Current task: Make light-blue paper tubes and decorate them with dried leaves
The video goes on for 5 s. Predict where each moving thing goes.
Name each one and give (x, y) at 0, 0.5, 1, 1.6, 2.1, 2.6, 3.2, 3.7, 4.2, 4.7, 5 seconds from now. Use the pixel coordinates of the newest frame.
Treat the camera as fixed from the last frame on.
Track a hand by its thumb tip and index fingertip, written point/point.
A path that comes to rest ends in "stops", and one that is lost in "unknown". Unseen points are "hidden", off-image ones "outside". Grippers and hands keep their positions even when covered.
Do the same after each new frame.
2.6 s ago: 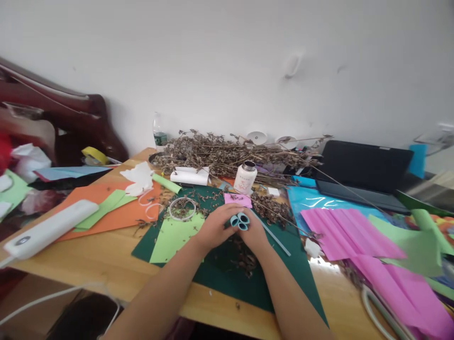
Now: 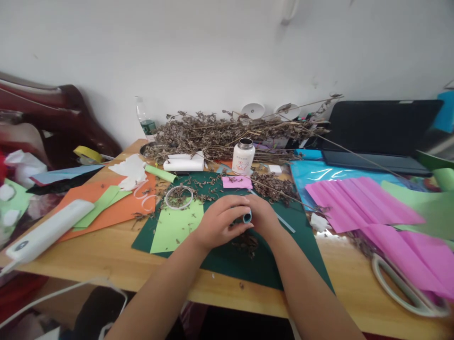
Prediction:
long light-blue paper tube: (247, 217) (241, 202) (241, 202) (247, 216) (246, 218) (247, 221) (250, 235) (244, 230) (211, 191) (193, 201) (208, 198)
light-blue paper tube: (225, 219) (216, 234) stops
light-blue paper tube: (225, 226) (221, 244) stops
left hand: (248, 226)/(251, 212) (237, 203)/(236, 200) (238, 208)/(239, 204) (251, 224)/(251, 214) (248, 222)/(249, 214) (249, 224)/(255, 213) (248, 233)/(261, 227) (253, 242)/(261, 218) (175, 167)/(205, 193) (183, 187)/(199, 208) (222, 202)/(215, 203)
right hand: (238, 210)/(234, 206) (238, 204)/(238, 200) (238, 205)/(235, 199) (237, 221)/(236, 214) (235, 215)/(231, 208) (237, 213)/(235, 211) (239, 216)/(234, 216) (238, 213)/(236, 217) (245, 206)/(242, 192) (268, 185)/(270, 183) (273, 177)/(273, 174)

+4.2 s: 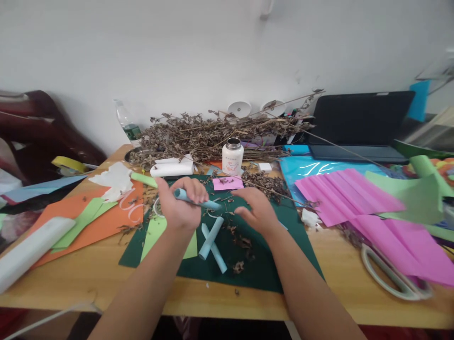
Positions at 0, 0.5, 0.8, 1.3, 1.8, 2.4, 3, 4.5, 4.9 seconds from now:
long light-blue paper tube: (197, 200) (179, 212) (195, 208) (199, 201) (195, 195) (190, 199) (193, 202) stops
sprig of dried leaves: hidden hidden hidden (237, 197) (235, 198) (233, 197) (229, 198) (219, 208) (213, 213)
left hand: (156, 178)/(191, 203) (165, 199)/(187, 219) (210, 210)/(203, 211) (177, 185)/(178, 190) (168, 186)/(173, 190) (171, 181)/(174, 181) (176, 182)/(176, 187) stops
right hand: (236, 211)/(233, 195) (260, 185)/(262, 183) (263, 177)/(264, 174) (239, 195)/(238, 192) (238, 198)/(236, 196) (236, 198)/(235, 197) (236, 195)/(238, 194) (222, 211)/(224, 209) (222, 217)/(217, 214)

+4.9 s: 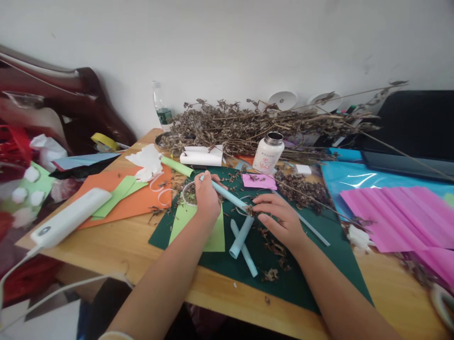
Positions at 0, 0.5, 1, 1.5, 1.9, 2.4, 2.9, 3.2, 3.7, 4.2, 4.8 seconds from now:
long light-blue paper tube: (225, 193) (220, 196) (221, 196) (224, 196) (226, 195) (229, 195) (232, 196) (232, 193) (232, 192) (244, 188) (235, 181)
left hand: (208, 171)/(207, 176) (202, 176)/(203, 180) (202, 176)/(204, 180) (204, 176)/(206, 180) (201, 176)/(205, 180) (207, 175)/(207, 179) (209, 175)/(211, 180) (208, 176)/(212, 180) (205, 174)/(209, 178) (222, 177)/(219, 181) (215, 173)/(210, 180)
right hand: (260, 215)/(253, 211) (251, 220)/(244, 212) (253, 215)/(245, 210) (255, 214)/(250, 215) (256, 221)/(249, 210) (259, 215)/(250, 203) (256, 221)/(248, 211) (261, 214)/(253, 203) (261, 210)/(258, 202) (281, 202)/(277, 194) (270, 199)/(269, 194)

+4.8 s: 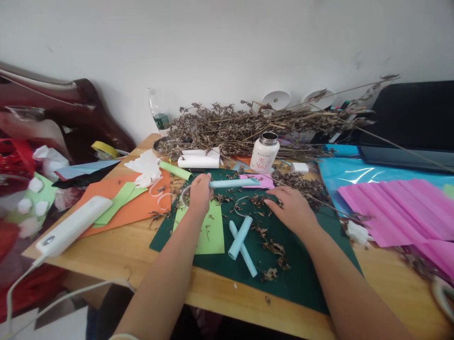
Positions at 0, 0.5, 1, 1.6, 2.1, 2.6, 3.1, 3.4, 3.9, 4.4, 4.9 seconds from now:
long light-blue paper tube: (232, 183) (237, 191) stops
sprig of dried leaves: hidden hidden (277, 190) (269, 192) (265, 203) (268, 200) (261, 201) (260, 201) (268, 196) hidden hidden
left hand: (212, 176)/(207, 183) (213, 175)/(211, 186) (215, 177)/(215, 187) stops
right hand: (267, 199)/(267, 194) (269, 202)/(268, 204) (282, 190)/(283, 188) (273, 196)/(272, 196) (269, 204)/(266, 207) (268, 197)/(271, 195) (270, 208)/(262, 204) (268, 210)/(258, 203) (275, 199)/(270, 195) (272, 211)/(264, 204) (280, 204)/(269, 196)

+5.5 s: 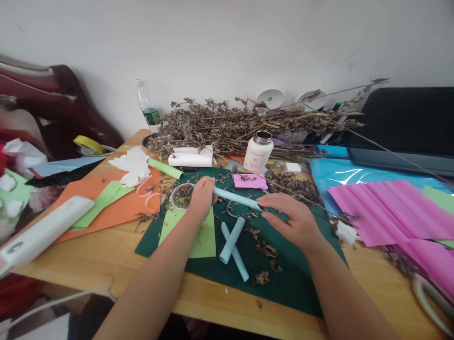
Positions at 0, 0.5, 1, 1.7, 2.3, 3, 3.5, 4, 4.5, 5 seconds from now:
long light-blue paper tube: (235, 197) (237, 199) (231, 198) (232, 193) (236, 195) (227, 187) (232, 194) (235, 196) stops
right hand: (266, 213)/(258, 205) (268, 210)/(264, 211) (264, 223)/(253, 210) (266, 214)/(256, 204) (262, 215)/(256, 211) (259, 199)/(253, 197) (264, 202)/(262, 201) (263, 213)/(259, 216) (269, 200)/(268, 203) (272, 200)/(273, 194)

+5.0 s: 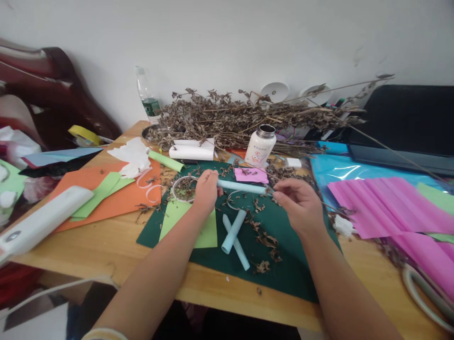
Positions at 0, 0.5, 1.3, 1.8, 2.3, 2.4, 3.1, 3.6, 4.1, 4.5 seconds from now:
long light-blue paper tube: (240, 187) (241, 190) (239, 190) (239, 189) (237, 191) (237, 190) (210, 159) (218, 164) (214, 163) (221, 160)
light-blue paper tube: (233, 231) (233, 231) (233, 231) (233, 231) (233, 231) (233, 231) (233, 231) (245, 200) (266, 192) (267, 185)
left hand: (218, 171)/(216, 181) (218, 173)/(216, 181) (216, 171)/(214, 180) (218, 171)/(215, 180) (218, 171)/(215, 180) (219, 171)/(215, 180) (196, 166)/(198, 172) (198, 163)/(200, 172) (197, 164)/(200, 172) (201, 162)/(203, 170)
right hand: (275, 193)/(276, 187) (271, 201)/(267, 200) (263, 215)/(254, 202) (265, 208)/(257, 201) (267, 211)/(260, 205) (263, 213)/(258, 205) (250, 220)/(240, 207) (254, 208)/(258, 202) (267, 202)/(268, 196) (271, 199)/(269, 195)

